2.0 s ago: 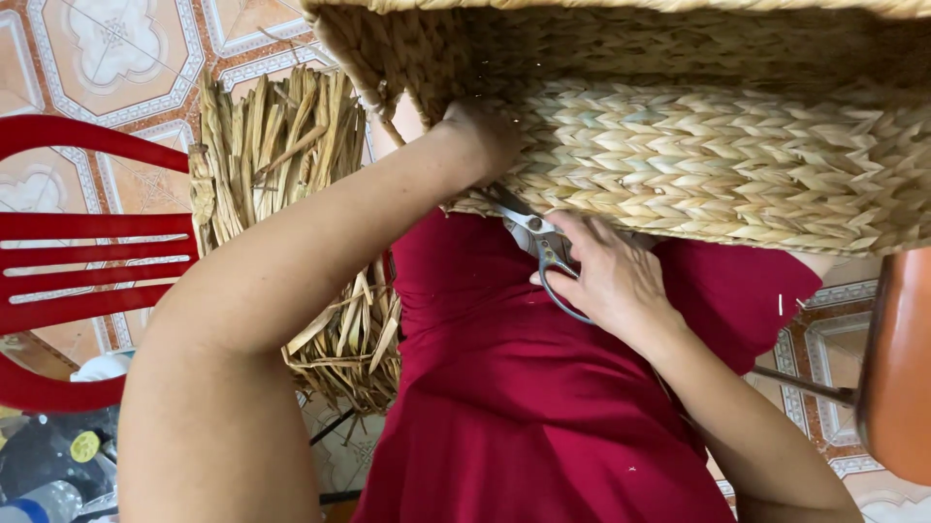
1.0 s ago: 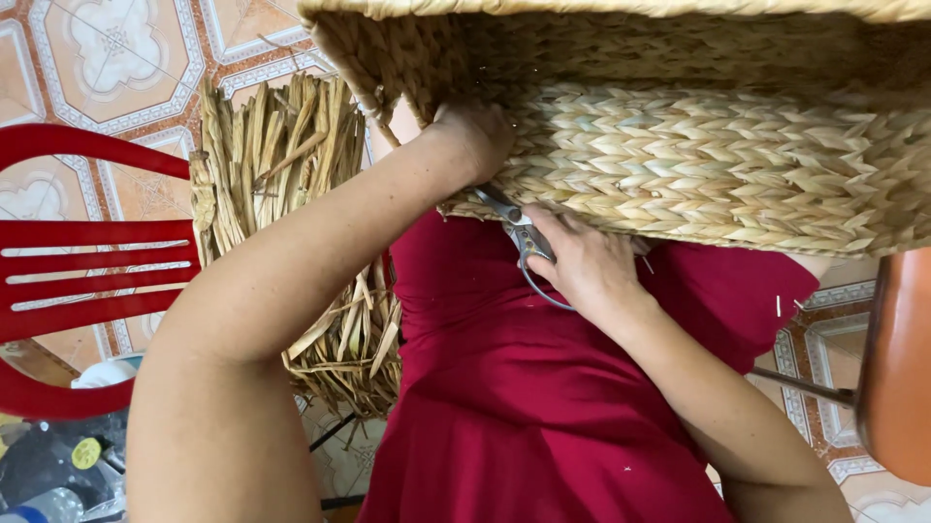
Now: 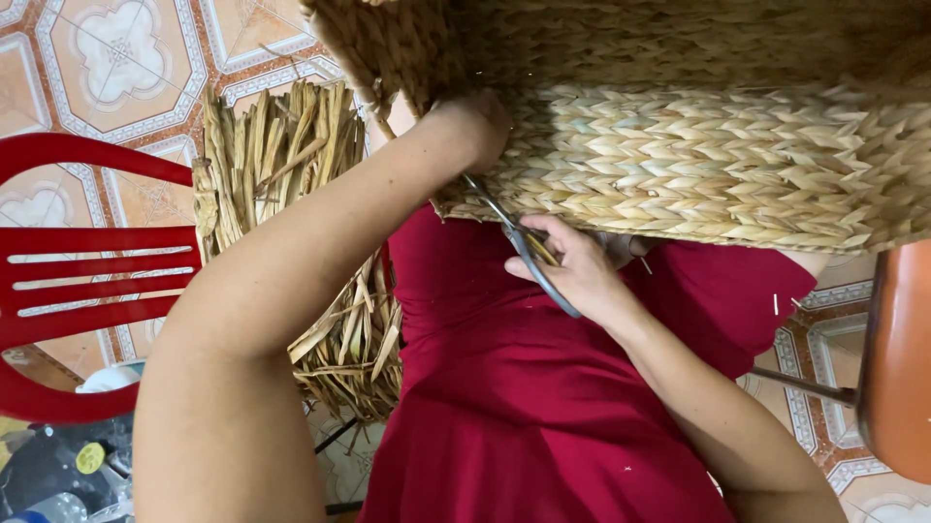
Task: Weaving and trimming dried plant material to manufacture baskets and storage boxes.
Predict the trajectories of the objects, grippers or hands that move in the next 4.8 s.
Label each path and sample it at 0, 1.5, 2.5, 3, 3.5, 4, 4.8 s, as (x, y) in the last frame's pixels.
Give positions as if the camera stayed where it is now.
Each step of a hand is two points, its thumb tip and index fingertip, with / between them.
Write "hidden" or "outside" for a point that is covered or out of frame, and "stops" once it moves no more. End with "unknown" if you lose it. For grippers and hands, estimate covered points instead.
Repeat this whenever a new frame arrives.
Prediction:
woven rectangular basket: (640, 109) (633, 92) (680, 71) (702, 61) (705, 71) (745, 96) (744, 108)
grey-handled metal scissors: (515, 232) outside outside (909, 261) (860, 224) (862, 339) (662, 218)
right hand: (512, 270)/(522, 229) (910, 287)/outside (886, 342)/outside (833, 241)/(914, 233) (806, 220)/(870, 200) (805, 295)/(870, 272) (660, 264)/(684, 207)

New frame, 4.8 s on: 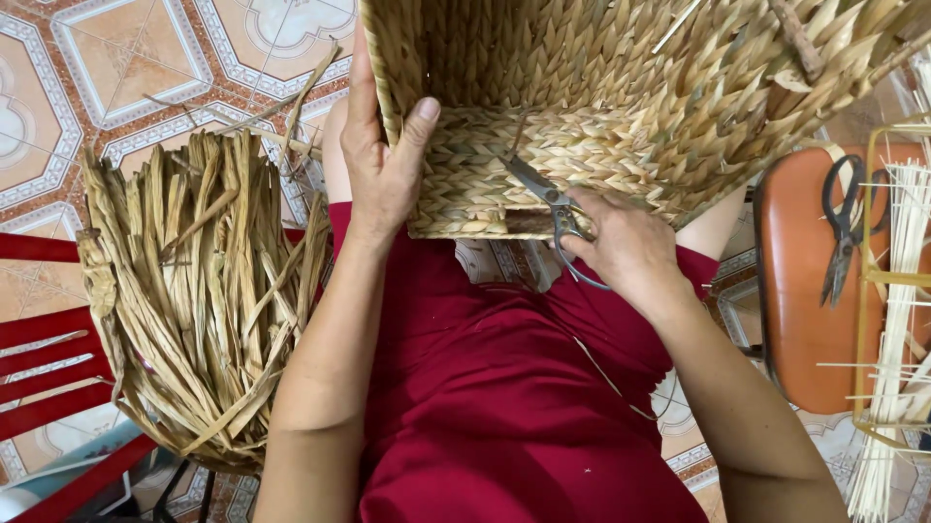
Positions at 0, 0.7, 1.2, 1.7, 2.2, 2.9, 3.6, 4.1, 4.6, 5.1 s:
woven rectangular basket: (589, 94) (596, 91) (596, 84) (581, 88) (579, 83) (573, 81) (570, 76) (566, 79) (584, 74) (569, 87)
grey-handled metal scissors: (557, 203) (583, 163) (594, 176) (583, 165) (578, 158) (559, 150) (549, 154) (512, 149) (554, 160) (574, 198)
left hand: (434, 104)/(372, 35) (428, 104)/(360, 51) (520, 132)/(517, 112) (523, 112)/(515, 109) (474, 82)/(482, 80) (499, 107)/(496, 100) (480, 85)/(479, 72) (470, 83)/(467, 73) (501, 20)/(504, 3) (461, 153)/(460, 128)
right hand: (563, 246)/(574, 190) (579, 214)/(611, 162) (593, 217)/(620, 167) (579, 207)/(607, 157) (576, 199)/(592, 150) (548, 191)/(574, 142) (540, 202)/(561, 143) (511, 177)/(520, 134) (548, 203)/(563, 155) (570, 247)/(587, 189)

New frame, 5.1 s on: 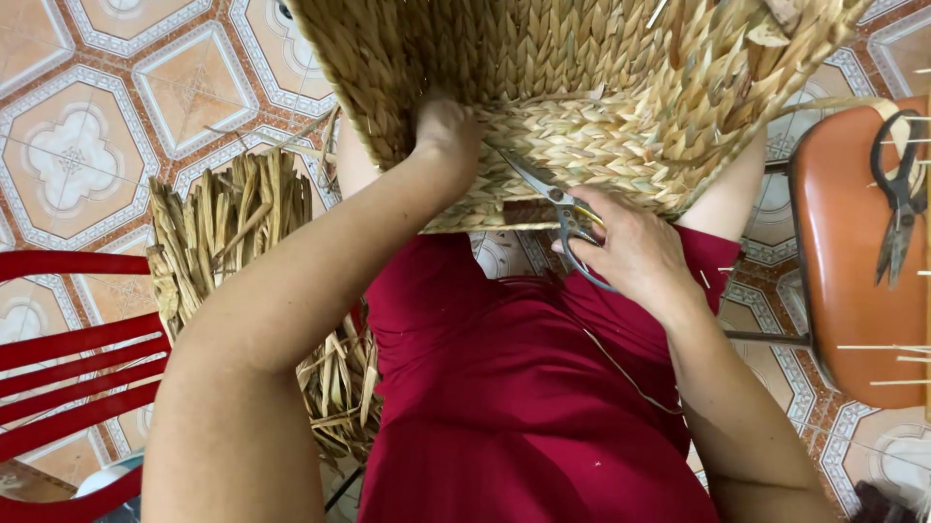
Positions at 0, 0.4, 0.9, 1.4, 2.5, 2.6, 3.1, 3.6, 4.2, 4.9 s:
woven rectangular basket: (560, 87) (565, 90) (557, 96) (576, 106) (560, 106) (560, 106) (566, 110) (568, 114) (574, 99) (572, 99)
grey-handled metal scissors: (560, 199) (563, 204) (633, 202) (660, 230) (671, 247) (666, 244) (615, 231) (636, 236) (636, 234) (650, 221)
left hand: (456, 161)/(455, 137) (445, 168)/(444, 141) (527, 143)/(516, 139) (608, 158)/(596, 157) (552, 149)/(547, 158) (559, 177)/(550, 176) (573, 172)/(565, 173) (480, 164)/(500, 152) (522, 125)/(540, 108) (586, 121)/(601, 115)
right hand: (558, 249)/(575, 190) (560, 253)/(578, 193) (608, 257)/(642, 197) (650, 288)/(683, 222) (662, 304)/(689, 244) (657, 302)/(684, 241) (622, 283)/(630, 224) (628, 290)/(649, 225) (634, 288)/(648, 227) (636, 284)/(668, 213)

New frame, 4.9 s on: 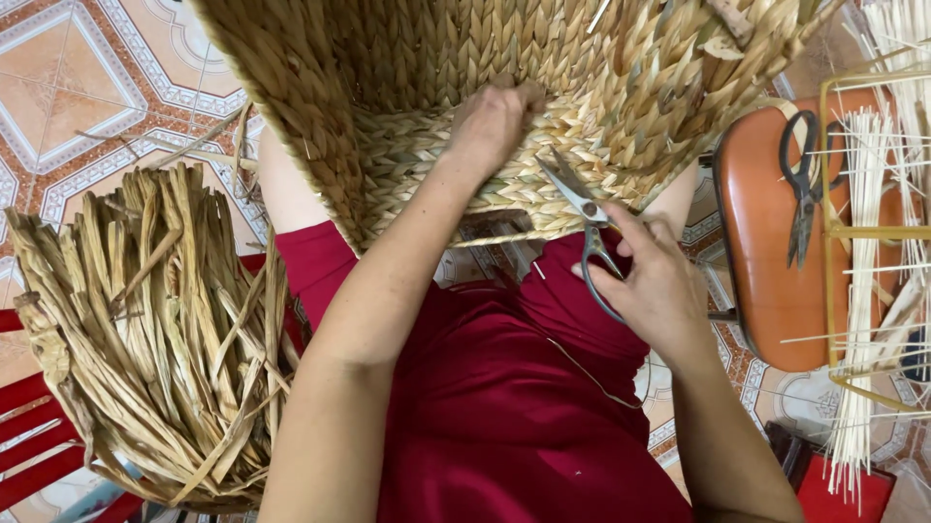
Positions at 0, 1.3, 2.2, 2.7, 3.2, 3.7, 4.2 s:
woven rectangular basket: (502, 94) (506, 95) (502, 125) (493, 134) (501, 130) (486, 127) (476, 127)
grey-handled metal scissors: (591, 212) (553, 163) (563, 182) (556, 232) (520, 276) (510, 271) (495, 271)
left hand: (518, 116)/(532, 109) (504, 107)/(509, 102) (398, 234)/(415, 195) (401, 299)/(409, 285) (426, 252)/(421, 247) (430, 242)/(422, 241) (434, 242)/(428, 239)
right hand: (584, 274)/(607, 203) (546, 205)/(573, 157) (562, 238)/(580, 184) (569, 283)/(574, 227) (549, 323)/(537, 263) (540, 317)/(527, 258) (522, 313)/(511, 260)

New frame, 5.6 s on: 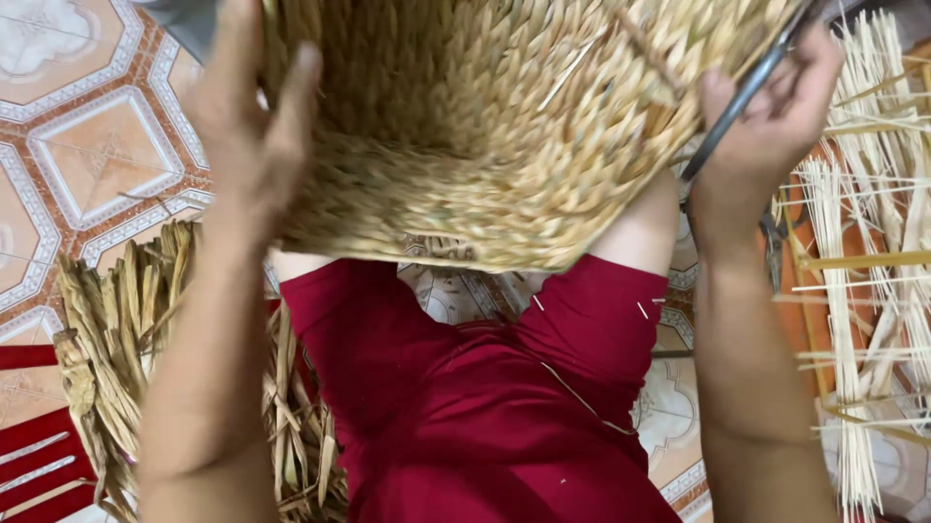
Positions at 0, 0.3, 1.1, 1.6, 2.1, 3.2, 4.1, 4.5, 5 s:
woven rectangular basket: (495, 116) (444, 111) (427, 135) (417, 148) (442, 154) (431, 162) stops
grey-handled metal scissors: (749, 90) (601, 196) (615, 240) (613, 245) (537, 261) (540, 275) (492, 271) (487, 269) (512, 277)
right hand: (708, 80)/(764, 45) (557, 217)/(583, 197) (608, 280)/(631, 238) (601, 292)/(627, 241) (561, 312)/(553, 250) (550, 330)/(550, 267) (518, 315)/(501, 258) (506, 313)/(498, 255) (520, 318)/(520, 262)

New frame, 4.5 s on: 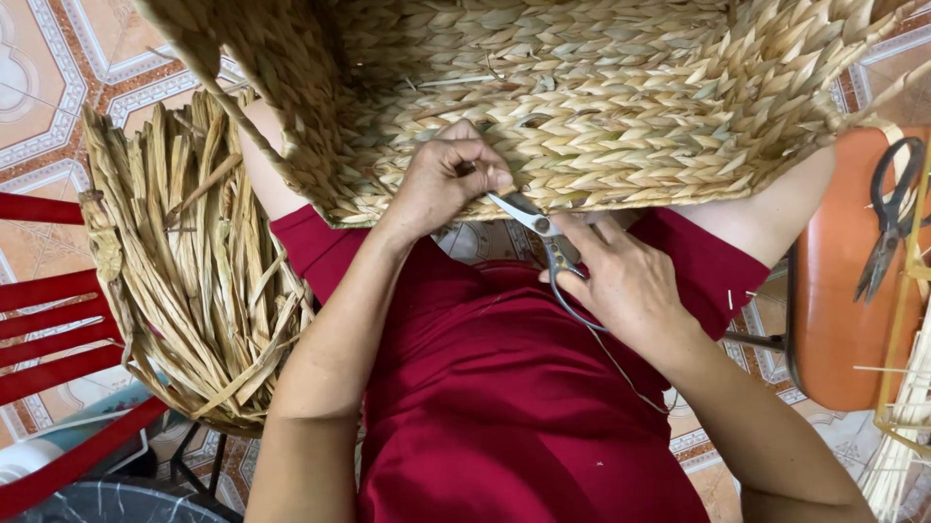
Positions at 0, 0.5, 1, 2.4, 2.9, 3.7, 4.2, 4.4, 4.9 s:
woven rectangular basket: (509, 90) (509, 88) (499, 90) (495, 78) stops
grey-handled metal scissors: (543, 227) (570, 240) (663, 228) (621, 158) (625, 156) (601, 121) (586, 128) stops
left hand: (510, 183)/(505, 171) (489, 134)/(484, 136) (552, 161)/(554, 156) (570, 109)/(562, 108) (466, 56)/(474, 37) (530, 84)/(530, 70) (516, 86)/(528, 74) (516, 86)/(531, 73) (521, 78)/(527, 70)
right hand: (553, 278)/(558, 213) (570, 286)/(582, 226) (656, 280)/(678, 216) (631, 210)/(642, 147) (621, 216)/(640, 153) (595, 181)/(620, 111) (588, 164)/(593, 117) (588, 168)/(592, 114) (576, 166)/(589, 113)

